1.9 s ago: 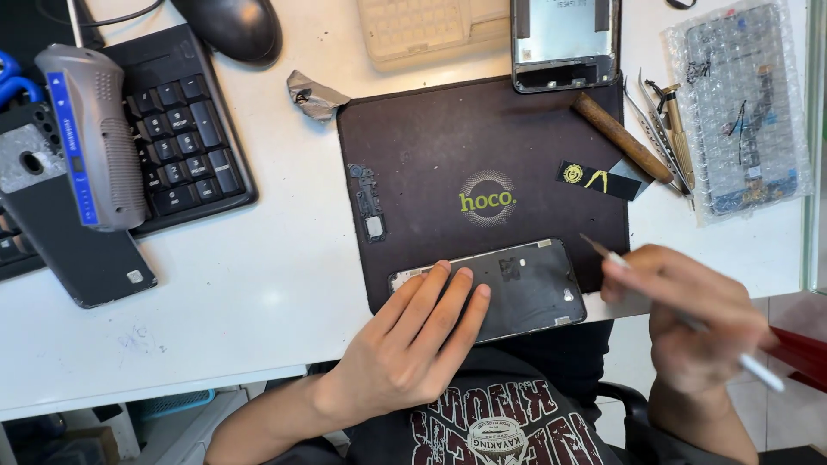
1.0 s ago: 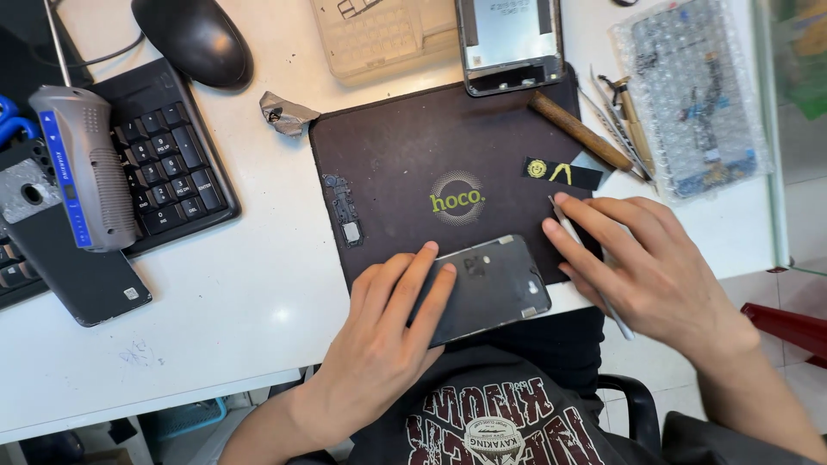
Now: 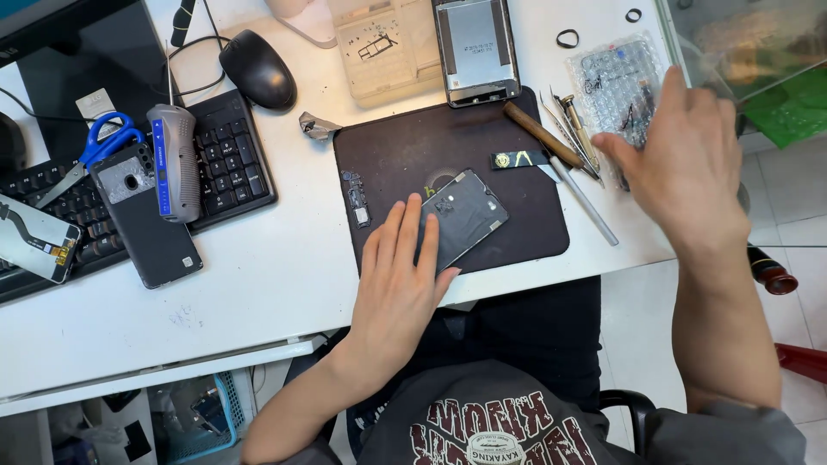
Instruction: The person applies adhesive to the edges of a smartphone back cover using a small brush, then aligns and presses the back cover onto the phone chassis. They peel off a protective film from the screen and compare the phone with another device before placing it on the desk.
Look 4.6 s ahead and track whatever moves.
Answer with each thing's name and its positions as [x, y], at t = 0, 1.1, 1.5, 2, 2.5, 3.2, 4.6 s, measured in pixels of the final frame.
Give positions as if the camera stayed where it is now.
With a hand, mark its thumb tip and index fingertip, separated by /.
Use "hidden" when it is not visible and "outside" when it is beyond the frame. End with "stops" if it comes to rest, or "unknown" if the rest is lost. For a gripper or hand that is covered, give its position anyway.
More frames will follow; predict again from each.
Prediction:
phone chassis with battery and circuit board: [442, 230] [444, 248] [444, 248] [444, 248] [440, 219] [434, 212] [408, 194]
bubble wrap pouch: [618, 97] [502, 145] [496, 194] [252, 114] [276, 117] stops
replacement phone screen with printed film: [620, 101] [505, 143] [504, 190] [651, 155] [580, 355] [629, 323] [551, 217]
left hand: [452, 271]/[429, 221] [481, 212]/[445, 83] [474, 237]/[472, 134] [370, 205]/[326, 98] [453, 263]/[422, 198] [445, 225]/[458, 177] [416, 244]/[438, 159]
right hand: [597, 144]/[672, 85] [564, 103]/[552, 99] [543, 195]/[547, 180] [742, 125]/[710, 125] [569, 294]/[549, 309] [681, 333]/[604, 254] [528, 270]/[594, 163]

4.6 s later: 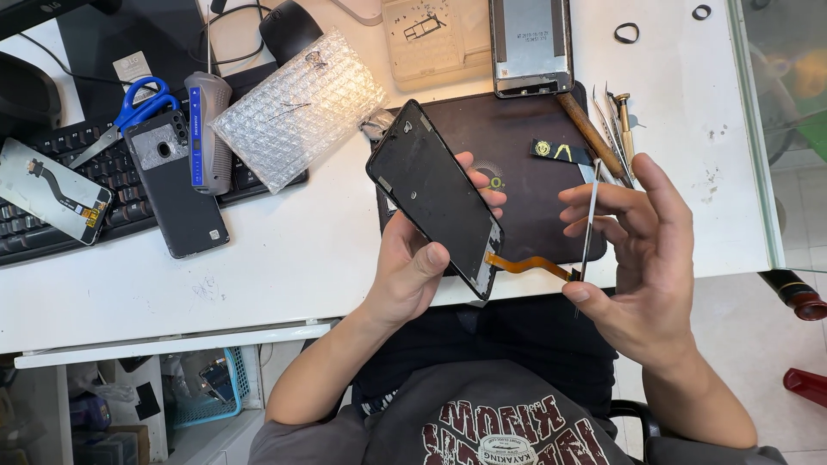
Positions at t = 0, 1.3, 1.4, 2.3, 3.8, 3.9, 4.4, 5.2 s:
phone chassis with battery and circuit board: [435, 198] [462, 222] [462, 227] [472, 249] [486, 211] [484, 212] [480, 209] [477, 221]
replacement phone screen with printed film: [589, 226] [532, 242] [526, 236] [491, 247] hidden hidden hidden hidden
left hand: [440, 253]/[464, 161] [488, 277]/[470, 188] [493, 283]/[471, 191] [509, 287]/[477, 212] [479, 223]/[477, 193] [481, 234]/[487, 194] [495, 281]/[480, 184] [493, 255]/[487, 218]
right hand: [563, 285]/[644, 167] [513, 272]/[540, 148] [506, 264]/[537, 143] [476, 252]/[478, 170] [541, 248]/[519, 204] [541, 248]/[519, 202] [542, 258]/[526, 203] [525, 261]/[528, 209]

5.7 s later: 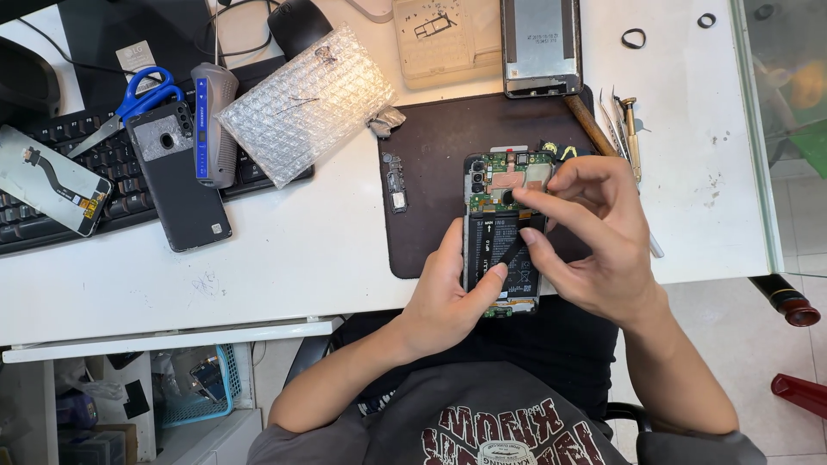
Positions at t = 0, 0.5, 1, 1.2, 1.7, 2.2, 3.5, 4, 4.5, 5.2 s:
phone chassis with battery and circuit board: [505, 234] [509, 241] [510, 245] [508, 248] [490, 235] [478, 219] [427, 266] [464, 205] [472, 204] [481, 232]
left hand: [503, 268]/[503, 230] [507, 273]/[504, 246] [514, 276]/[509, 254] [514, 276]/[507, 258] [496, 247]/[496, 232] [484, 236]/[482, 209] [465, 292]/[467, 187] [497, 271]/[458, 188] [503, 265]/[467, 198] [492, 269]/[477, 226]
right hand: [526, 230]/[524, 195] [550, 225]/[556, 204] [544, 252]/[539, 232] [543, 253]/[539, 232] [518, 296]/[540, 223] [505, 305]/[525, 226] [510, 313]/[521, 301] [528, 273]/[530, 245] [535, 279]/[534, 251] [537, 237]/[537, 200]

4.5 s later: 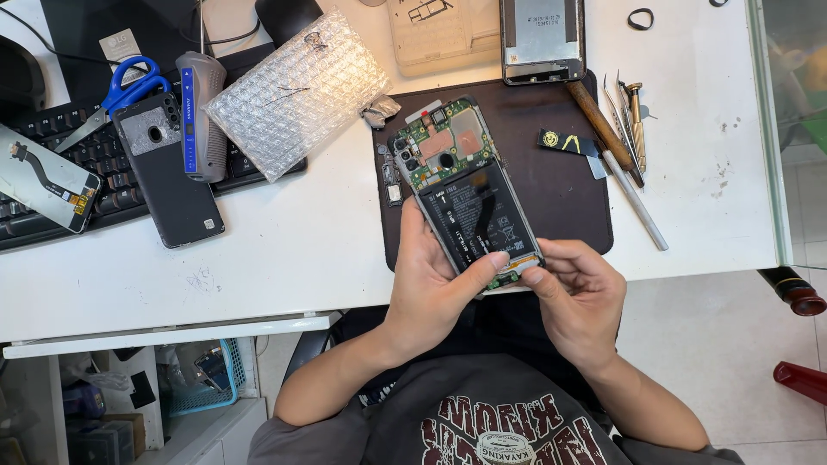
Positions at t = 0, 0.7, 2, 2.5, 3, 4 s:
phone chassis with battery and circuit board: [468, 196] [477, 226] [497, 249] [503, 261] stops
left hand: [498, 260]/[461, 190] [487, 264]/[472, 219] [509, 282]/[489, 245] [517, 304]/[504, 254] [510, 301]/[502, 267] [510, 295]/[496, 278]
right hand: [533, 272]/[533, 243] [533, 230]/[532, 193] [546, 243]/[525, 225] [546, 247]/[536, 237] [542, 252]/[541, 243] [531, 260]/[527, 241]

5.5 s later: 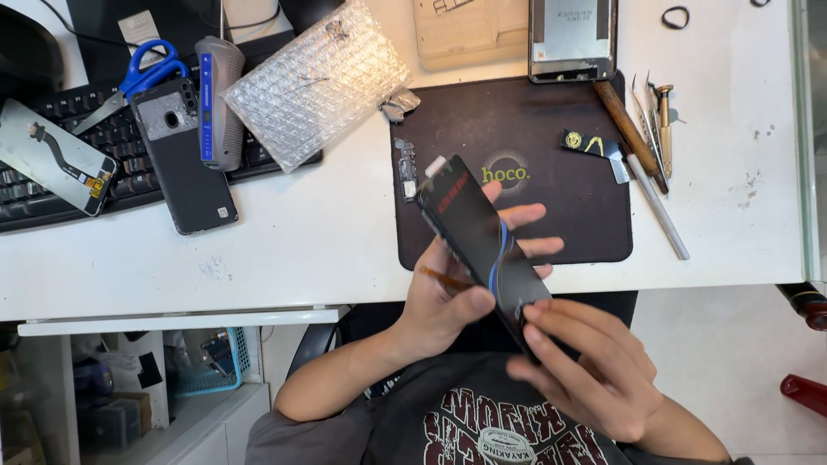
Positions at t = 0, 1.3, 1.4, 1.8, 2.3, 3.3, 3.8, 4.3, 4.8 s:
phone chassis with battery and circuit board: [473, 269] [541, 329] [542, 329] [539, 326] [476, 251] [466, 248] [466, 251] [512, 194] [495, 214]
replacement phone screen with printed film: [486, 256] [551, 318] [551, 318] [550, 317] [481, 247] [471, 244] [473, 246] hidden hidden
left hand: [488, 290]/[491, 186] [543, 383]/[561, 268] [545, 387]/[563, 270] [547, 382]/[567, 262] [426, 239]/[513, 181] [425, 238]/[502, 185] [443, 244]/[498, 188] [547, 288]/[472, 189] [526, 263]/[480, 202]
right hand: [509, 353]/[533, 325] [568, 446]/[557, 323] [561, 447]/[557, 330] [522, 425]/[540, 317] [546, 332]/[558, 326] [541, 333]/[535, 314] [548, 314]/[537, 302] [573, 278]/[578, 268] [557, 293]/[560, 280]

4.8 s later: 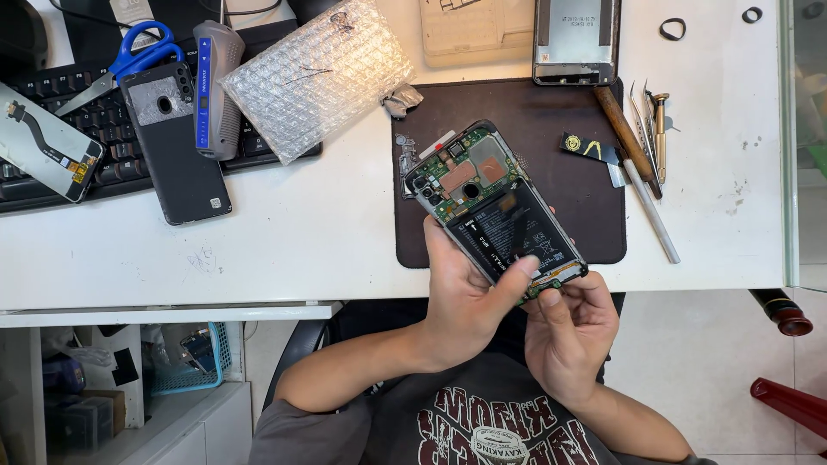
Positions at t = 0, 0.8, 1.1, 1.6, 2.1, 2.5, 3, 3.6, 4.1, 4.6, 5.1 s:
phone chassis with battery and circuit board: [496, 213] [516, 241] [525, 248] [524, 254] [529, 268] [531, 278] [528, 276] [510, 270] stops
left hand: [527, 262]/[482, 200] [530, 287]/[504, 234] [532, 294]/[504, 239] [538, 306]/[507, 246] [540, 321]/[512, 257] [547, 341]/[514, 267] [534, 317]/[514, 244] [515, 298]/[504, 234] [496, 293]/[503, 232] [499, 300]/[505, 235] [498, 299]/[508, 237]
right hand: [554, 293]/[557, 280] [561, 257]/[557, 243] [556, 245]/[560, 230] [555, 249]/[555, 234] [560, 272]/[562, 249] [564, 280]/[566, 262] [551, 278]/[553, 264] [542, 278]/[538, 254] [548, 269]/[551, 252] stops

